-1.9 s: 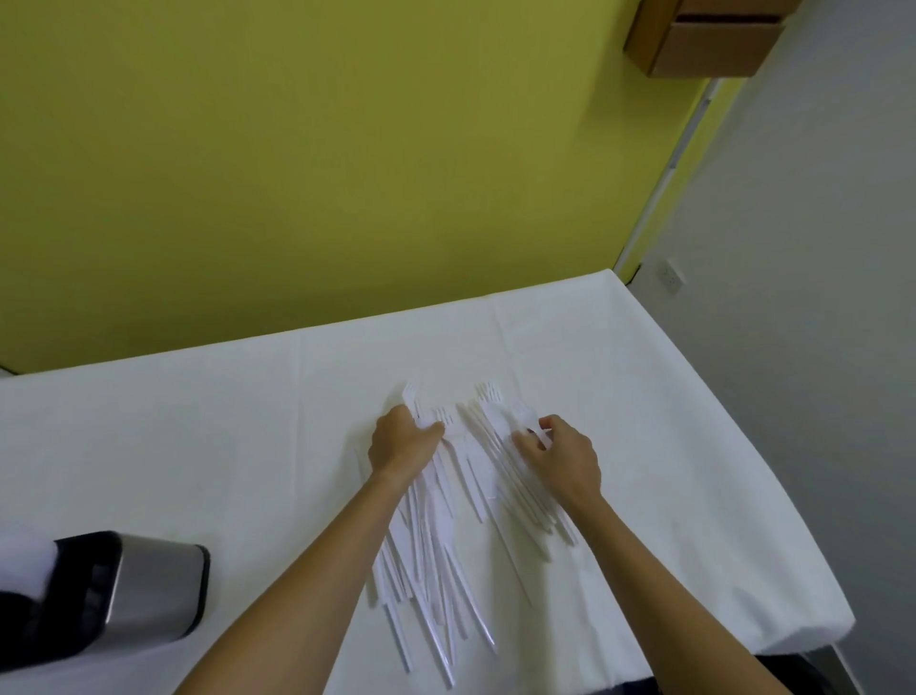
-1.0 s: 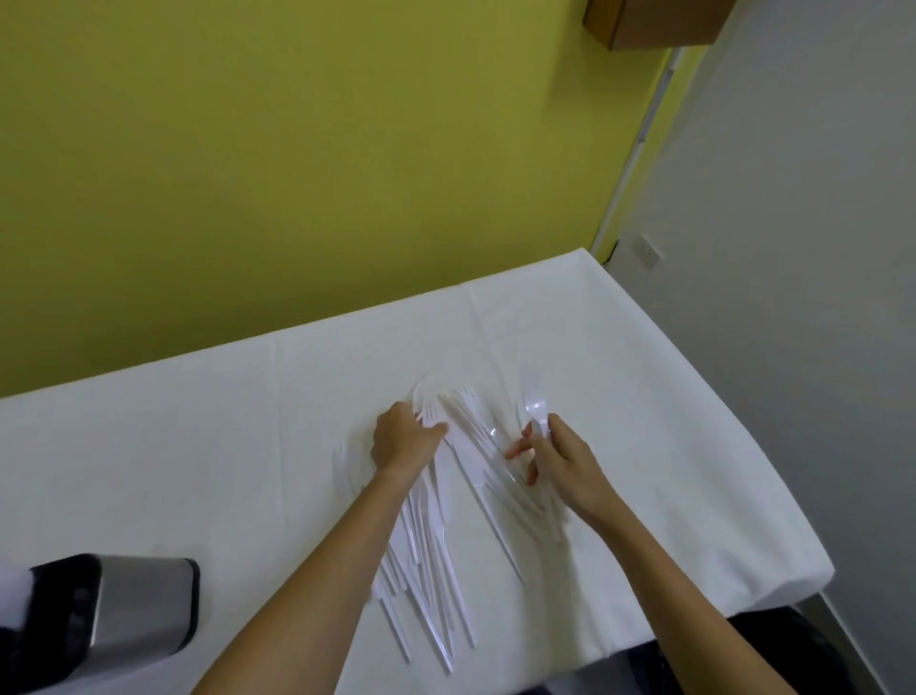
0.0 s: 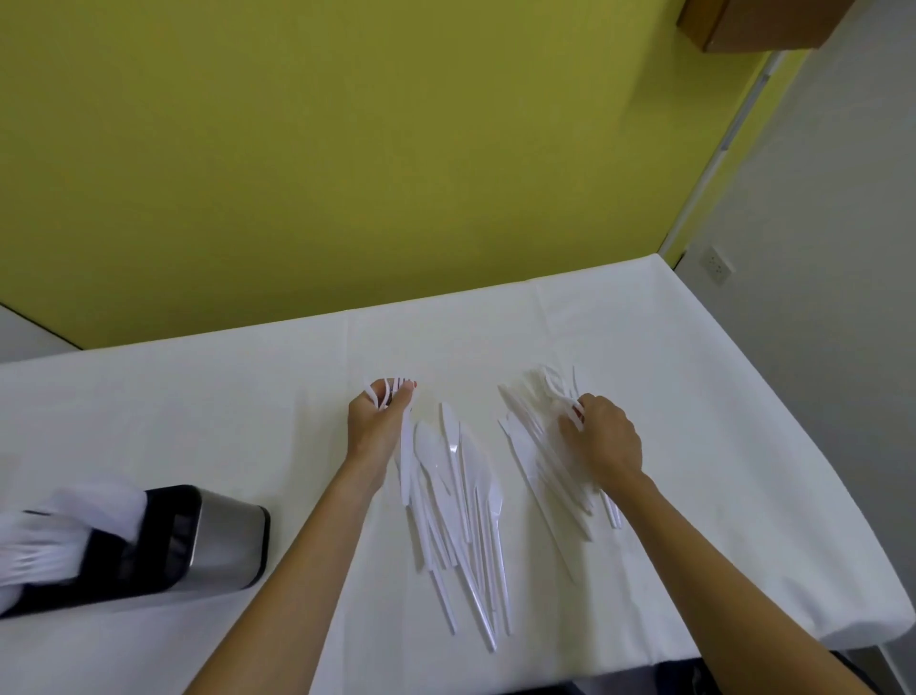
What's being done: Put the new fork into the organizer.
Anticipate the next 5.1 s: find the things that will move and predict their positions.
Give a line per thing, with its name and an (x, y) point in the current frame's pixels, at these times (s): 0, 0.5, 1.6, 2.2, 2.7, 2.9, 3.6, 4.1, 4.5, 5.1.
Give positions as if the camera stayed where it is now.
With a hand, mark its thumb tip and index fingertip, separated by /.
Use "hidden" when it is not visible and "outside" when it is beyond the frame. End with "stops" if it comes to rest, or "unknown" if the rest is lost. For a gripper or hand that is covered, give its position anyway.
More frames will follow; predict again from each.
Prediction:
bunch of white plastic forks: (572, 406) (567, 438) (522, 472) (499, 479) (498, 483) (499, 487) (515, 485) (514, 485) (507, 479) (464, 477)
left hand: (407, 381)/(413, 382) (446, 393)/(443, 392) (435, 386)/(459, 411) (457, 397)/(469, 425) (479, 416)/(482, 396) (488, 418)/(485, 425) (514, 432)/(481, 446) (498, 424)/(496, 386) (480, 429)/(501, 423) (462, 420)/(463, 416)
right hand: (571, 414)/(582, 428) (539, 431)/(530, 442) (499, 475)/(477, 491) (478, 471)/(457, 485) (488, 475)/(460, 494) (492, 473)/(458, 494) (489, 485)/(509, 517) (494, 494)/(530, 534) (493, 479)/(492, 506) (438, 481)/(462, 506)

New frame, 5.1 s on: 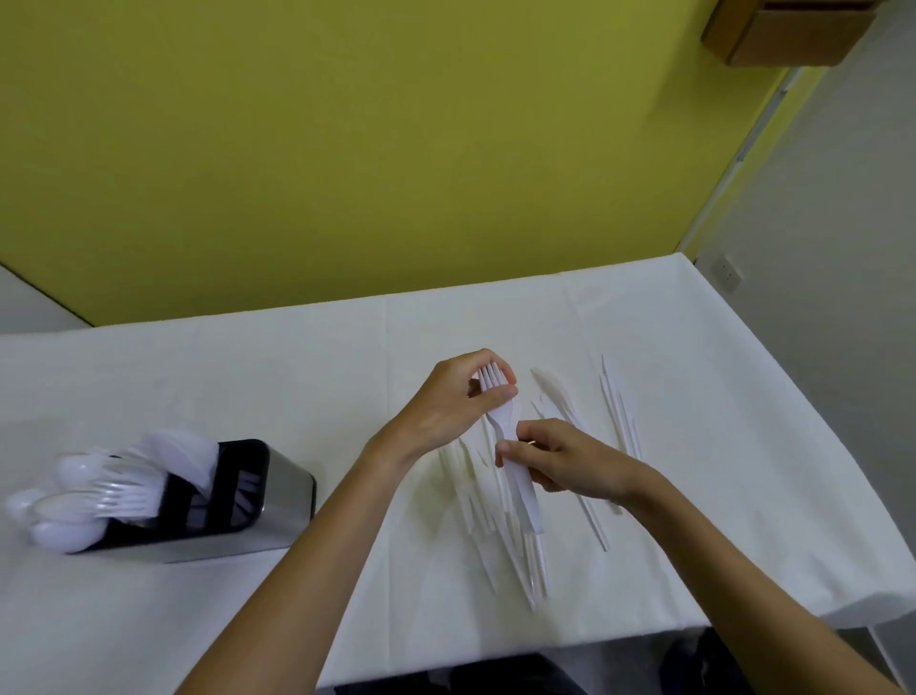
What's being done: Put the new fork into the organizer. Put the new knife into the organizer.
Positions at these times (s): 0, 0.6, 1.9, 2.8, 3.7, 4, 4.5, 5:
bunch of white plastic forks: (511, 441) (292, 399) (176, 479) (134, 506) stops
left hand: (513, 387)/(514, 384) (63, 338)/(96, 332) (28, 453)/(102, 453) (12, 456)/(100, 450) (406, 402)/(412, 414) (459, 438)/(437, 449) (443, 442)/(435, 449) (410, 407)/(422, 424)
right hand: (492, 441)/(510, 468) (247, 404)/(248, 435) (106, 519)/(135, 530) (103, 538)/(101, 503) (569, 513)/(554, 493) (652, 469)/(658, 456) (622, 425)/(622, 428) (602, 415)/(603, 436)

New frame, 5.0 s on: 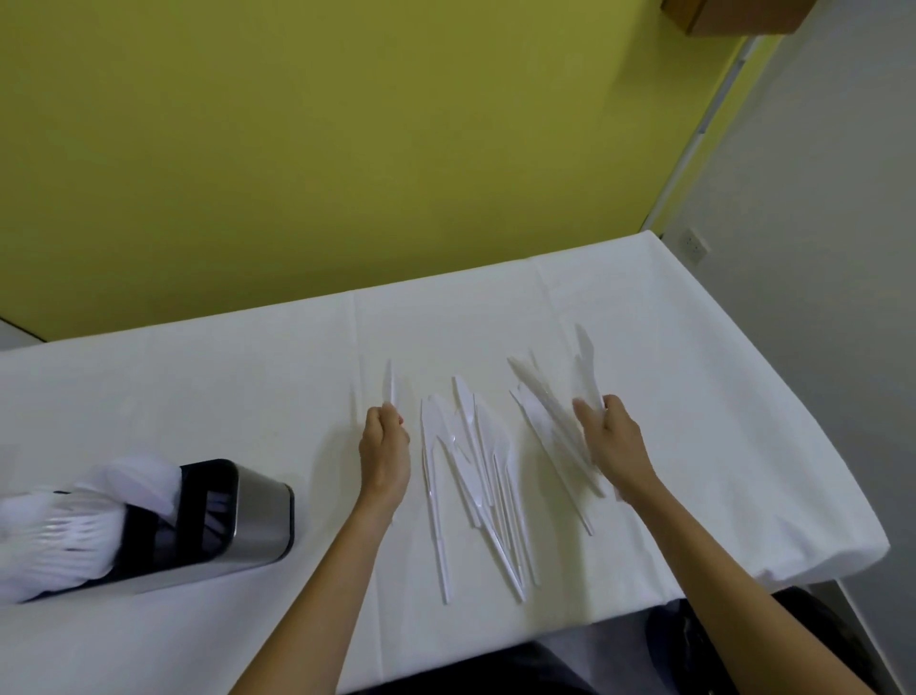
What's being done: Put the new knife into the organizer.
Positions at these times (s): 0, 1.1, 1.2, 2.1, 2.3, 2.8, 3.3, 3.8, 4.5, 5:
bunch of white plastic knives: (597, 404) (497, 440) (496, 445) (551, 419) (556, 417) (534, 412) (404, 390) (174, 489) (143, 502) (151, 491)
left hand: (387, 408)/(401, 426) (467, 370)/(461, 344) (467, 353)/(477, 339) (459, 343)/(479, 368) (412, 395)/(462, 392) (395, 392)/(454, 369) (121, 369)/(202, 314) outside outside/(50, 480) outside/(37, 484)
right hand: (582, 403)/(584, 423) (502, 434)/(477, 461) (485, 452)/(480, 477) (513, 394)/(541, 423) (571, 358)/(573, 398) (513, 376)/(506, 416) (377, 358)/(372, 401) (123, 486)/(134, 520) (149, 508)/(159, 477) (149, 518)/(126, 452)

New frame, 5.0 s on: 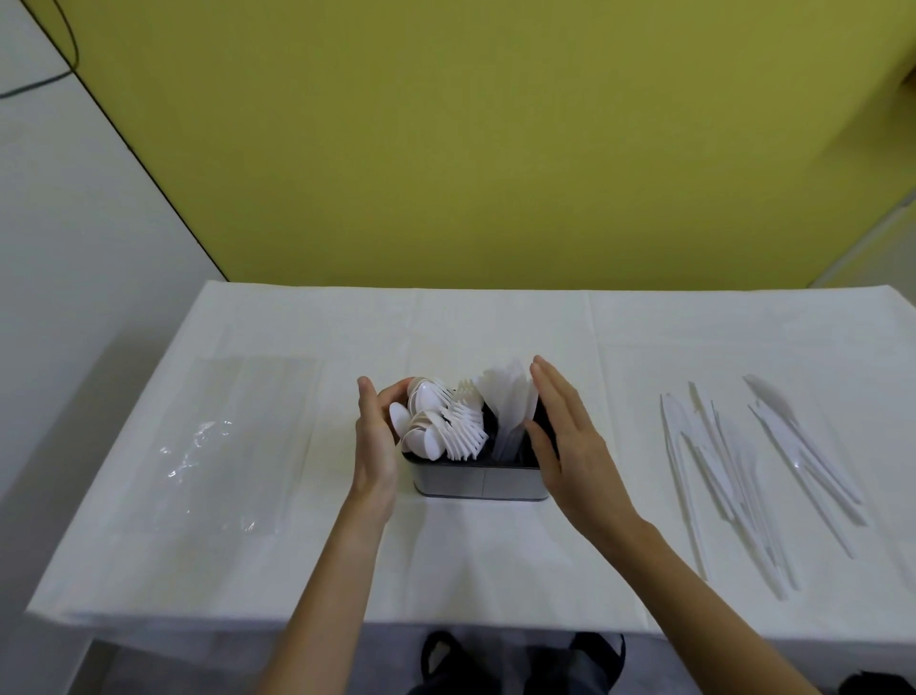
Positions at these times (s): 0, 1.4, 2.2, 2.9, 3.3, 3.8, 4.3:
bunch of white plastic knives: (804, 443) (804, 443) (842, 426) (773, 442) (765, 433) (770, 436) (777, 439)
left hand: (365, 378)/(425, 379) (702, 463)/(657, 445) (661, 434)/(658, 442) (736, 410)/(728, 420) (735, 371)/(728, 341) (760, 354)/(745, 354) (775, 364)/(743, 381)
right hand: (531, 421)/(532, 364) (836, 446)/(834, 434) (852, 432)/(839, 436) (760, 430)/(742, 449) (762, 425)/(739, 450) (760, 415)/(771, 457) (731, 438)/(780, 473)

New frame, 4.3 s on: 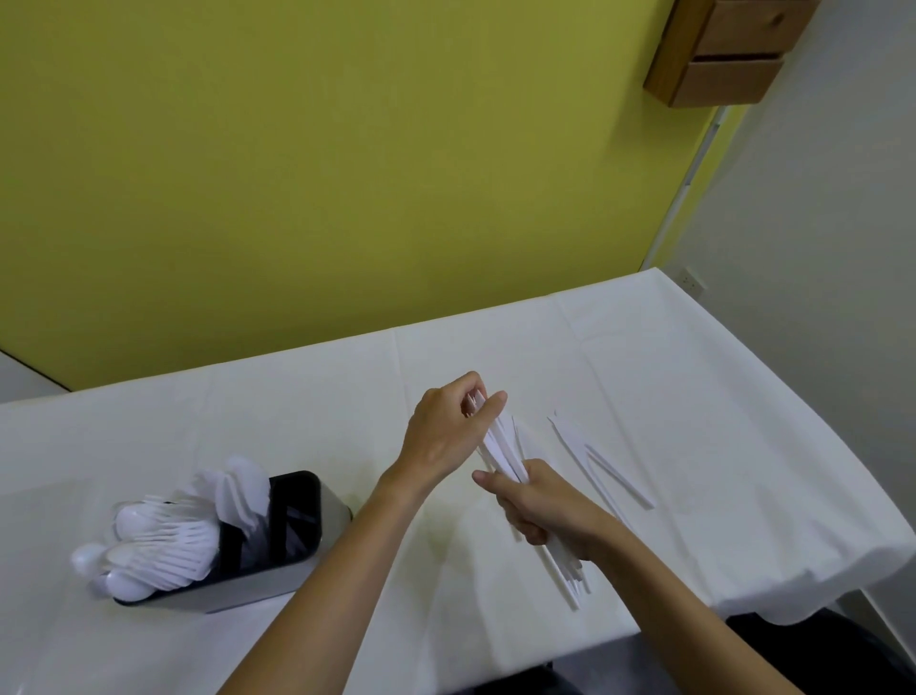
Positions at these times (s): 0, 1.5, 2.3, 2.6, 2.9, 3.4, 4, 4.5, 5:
bunch of white plastic knives: (514, 464) (506, 421) (398, 423) (311, 458) (282, 516) (260, 500) (249, 500) stops
left hand: (501, 389)/(478, 413) (372, 430)/(429, 414) (122, 395)/(211, 348) (25, 482)/(92, 443) (53, 516)/(111, 491) (61, 536)/(135, 499) (61, 533)/(123, 501) (213, 382)/(238, 366) (534, 493)/(476, 465)
right hand: (473, 475)/(516, 500) (493, 389)/(490, 428) (371, 406)/(365, 443) (264, 463)/(259, 490) (232, 549)/(245, 544) (222, 533)/(261, 450) (199, 518)/(205, 449) (407, 455)/(424, 408) (595, 497)/(621, 463)

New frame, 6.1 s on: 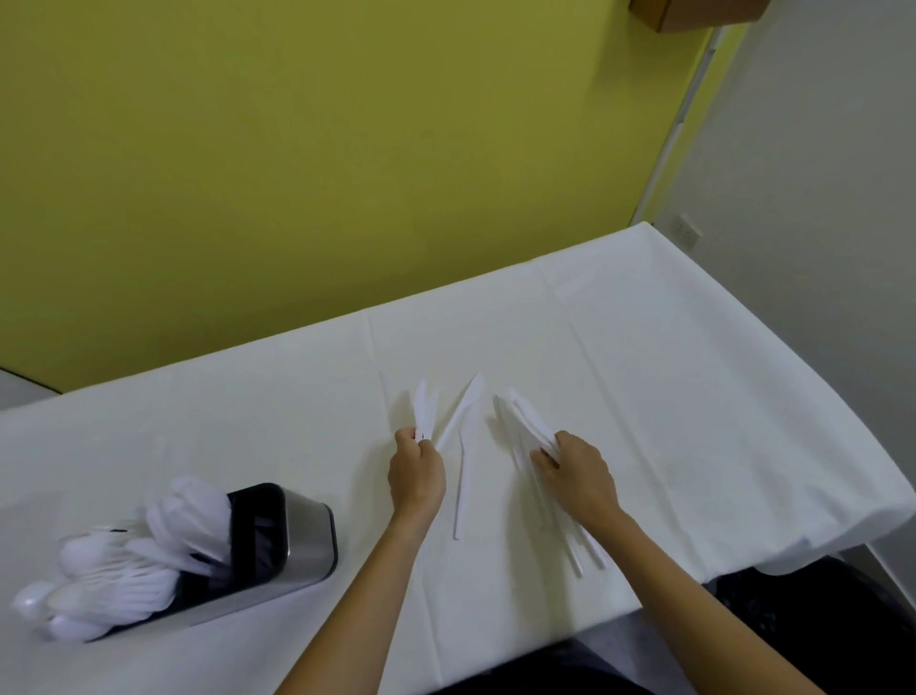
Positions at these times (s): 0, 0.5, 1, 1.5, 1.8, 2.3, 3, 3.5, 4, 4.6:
bunch of white plastic knives: (548, 443) (588, 412) (602, 435) (542, 418) (561, 405) (520, 475) (515, 459) (538, 456) (543, 454) (544, 436)
left hand: (417, 441)/(422, 435) (466, 436)/(455, 460) (457, 407)/(449, 436) (485, 417)/(471, 447) (444, 397)/(453, 445) (422, 378)/(448, 424) (471, 361)/(457, 343) (478, 368)/(502, 375) (503, 389)/(512, 379) (522, 380)/(519, 399)
right hand: (545, 450)/(560, 466) (585, 418)/(588, 433) (591, 406)/(576, 429) (517, 381)/(507, 404) (544, 384)/(546, 418) (502, 453)/(480, 471) (506, 464)/(524, 502) (519, 456)/(522, 482) (514, 443)/(523, 472) (517, 448)/(544, 446)

